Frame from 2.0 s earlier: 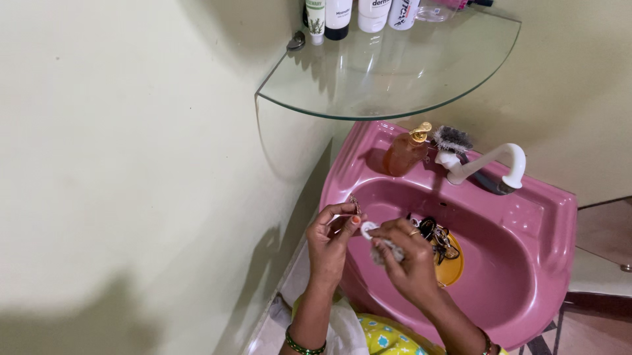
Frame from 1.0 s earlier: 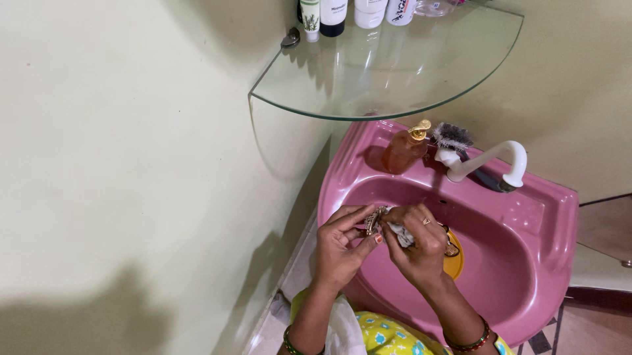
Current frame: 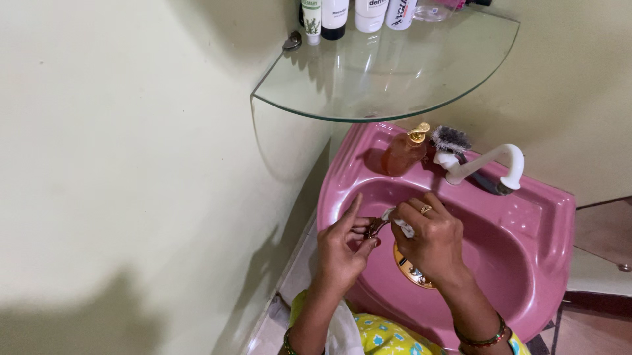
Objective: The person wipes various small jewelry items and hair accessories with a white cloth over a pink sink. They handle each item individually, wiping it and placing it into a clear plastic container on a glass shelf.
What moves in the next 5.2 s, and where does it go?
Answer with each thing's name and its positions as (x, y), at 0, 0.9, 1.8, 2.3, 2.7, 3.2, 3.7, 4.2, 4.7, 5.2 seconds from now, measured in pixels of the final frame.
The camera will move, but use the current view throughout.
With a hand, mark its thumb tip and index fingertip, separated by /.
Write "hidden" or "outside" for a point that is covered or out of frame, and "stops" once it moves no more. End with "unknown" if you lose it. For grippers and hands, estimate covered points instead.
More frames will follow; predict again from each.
gold jeweled hair clip: (374, 228) (373, 214) (385, 228) (387, 226) (378, 213) (377, 215) (374, 228) (374, 231) (375, 223) (375, 224)
white cloth: (400, 223) (420, 222) (407, 232) (406, 241) (387, 235) (385, 234) (389, 230) (388, 229) (406, 223) (403, 228)
left hand: (376, 240)/(362, 193) (369, 226)/(361, 202) (366, 229)/(371, 218) (379, 235)/(379, 218) (371, 228)/(369, 215) (371, 229)/(370, 218) (373, 231)/(373, 222) (371, 235)/(373, 224) (368, 232)/(368, 220) (369, 233)/(368, 221)
right hand: (393, 226)/(393, 218) (414, 208)/(415, 199) (400, 221)/(397, 204) (398, 212)/(392, 214) (386, 232)/(380, 217) (385, 228)/(377, 214) (385, 224)/(379, 210) (381, 223)/(379, 213) (398, 216)/(398, 209) (393, 220)/(392, 211)

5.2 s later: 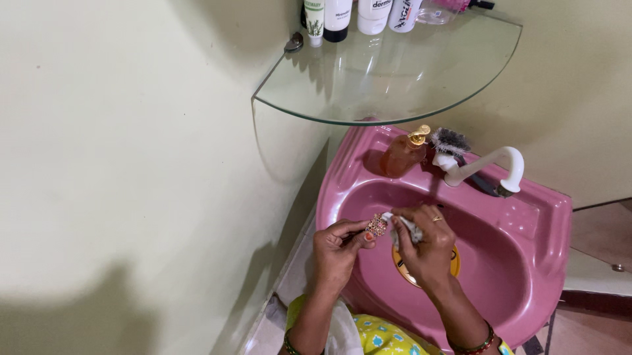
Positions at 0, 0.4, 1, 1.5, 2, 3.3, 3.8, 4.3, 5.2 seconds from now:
gold jeweled hair clip: (376, 225) (379, 227) (376, 224) (376, 219) (370, 219) (384, 225) (386, 244) (388, 259) (401, 253)
white cloth: (405, 229) (406, 226) (395, 239) (393, 248) (388, 256) (396, 248) (396, 246) (404, 261) (420, 282)
left hand: (371, 233)/(370, 222) (371, 235)/(370, 223) (371, 233)/(370, 221) (370, 233)/(367, 221) (365, 230)/(363, 218) (373, 238)/(372, 227) (377, 243)/(377, 233) (381, 259)/(383, 253) (391, 252)/(393, 245)
right hand: (395, 220)/(394, 212) (395, 216)/(395, 209) (384, 231)/(383, 221) (381, 238)/(380, 226) (380, 243)/(377, 229) (389, 236)/(387, 227) (387, 236)/(387, 228) (400, 261)/(398, 254) (415, 256)/(409, 244)

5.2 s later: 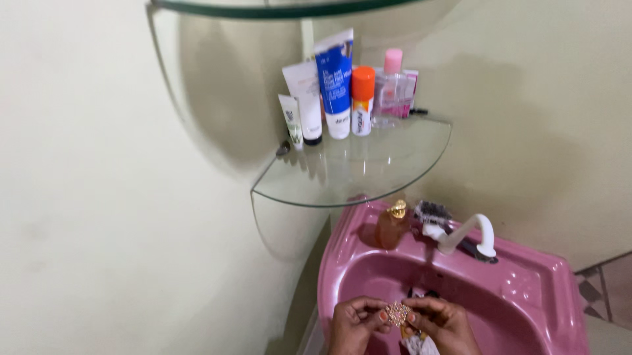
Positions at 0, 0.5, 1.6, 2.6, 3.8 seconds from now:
gold jeweled hair clip: (397, 314) hidden outside outside hidden
left hand: (386, 312)/(387, 305) (380, 260)/(388, 254) outside outside outside/(397, 327)

